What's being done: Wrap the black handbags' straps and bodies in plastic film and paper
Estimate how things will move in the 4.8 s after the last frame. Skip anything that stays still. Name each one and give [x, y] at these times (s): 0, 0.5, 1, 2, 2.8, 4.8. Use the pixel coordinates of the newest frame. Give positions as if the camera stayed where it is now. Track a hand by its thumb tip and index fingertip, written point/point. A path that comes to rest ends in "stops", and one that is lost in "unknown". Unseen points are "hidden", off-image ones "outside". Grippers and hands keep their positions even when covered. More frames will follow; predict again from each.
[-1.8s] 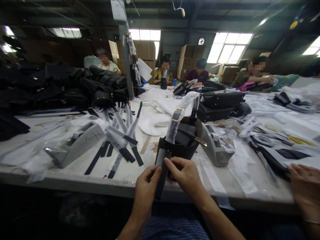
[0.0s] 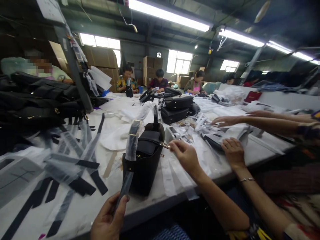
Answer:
clear plastic sleeve: [125, 188] hidden hidden [128, 195] [130, 193] hidden
right hand: [169, 145]/[168, 148] [190, 136]/[186, 142] [187, 159]/[186, 161] [129, 190]/[123, 193] [125, 209]/[120, 198] [193, 115]/[195, 115]

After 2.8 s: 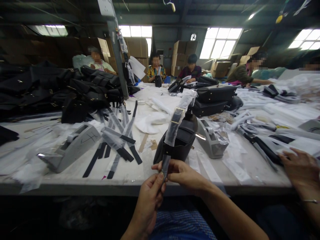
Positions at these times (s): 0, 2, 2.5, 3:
right hand: [162, 177]/[156, 169] [232, 109]/[235, 109] unknown

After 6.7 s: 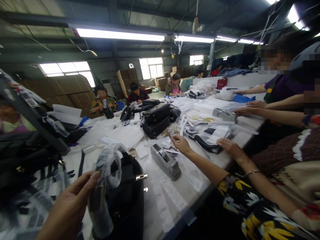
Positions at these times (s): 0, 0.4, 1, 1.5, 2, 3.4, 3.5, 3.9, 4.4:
black handbag with gold clasp: [122, 200] [121, 224] [113, 238] outside outside [118, 239] outside outside [119, 220]
coiled strap wrapped in plastic: [111, 167] [114, 170] [107, 174] [107, 174] [103, 176] [105, 171] [105, 170] [108, 171] [107, 175]
brown cardboard strip: [170, 136] [131, 170] [119, 186] [118, 187] [86, 180] hidden hidden hidden hidden
left hand: [103, 169]/[102, 169] [105, 173]/[110, 169] [106, 178]/[112, 170] [102, 174]/[80, 162] [101, 179]/[90, 163] [100, 195]/[97, 181] [100, 198]/[98, 180] [99, 198]/[98, 180] [99, 186]/[95, 177]
right hand: [171, 140]/[170, 141] [141, 174]/[143, 177] [108, 181]/[109, 184] [104, 176]/[112, 181] [106, 181]/[100, 186] [99, 187]/[109, 191] [101, 185]/[109, 193] [103, 184]/[103, 190] [130, 170]/[127, 167]

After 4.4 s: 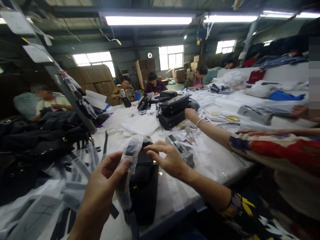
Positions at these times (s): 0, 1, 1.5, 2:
black handbag with gold clasp: [142, 189] [140, 183] [139, 193] [133, 205]
clear plastic sleeve: [133, 225] [130, 220] [125, 226] [121, 233]
left hand: [129, 158]/[123, 152] [125, 157]/[120, 153] [136, 159]/[130, 154] [134, 164]/[130, 157]
right hand: [152, 152]/[148, 149] [192, 160]/[193, 164] [157, 162]/[157, 165] [134, 162]/[142, 169]

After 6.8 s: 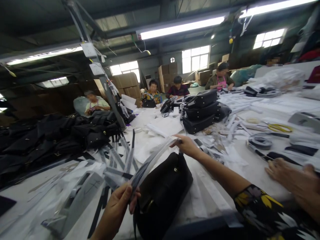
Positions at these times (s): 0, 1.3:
black handbag with wrapped handle: [162, 193] [157, 183]
left hand: [129, 185]/[137, 193] [146, 173]/[147, 164]
right hand: [173, 142]/[169, 141] [155, 183]/[152, 175]

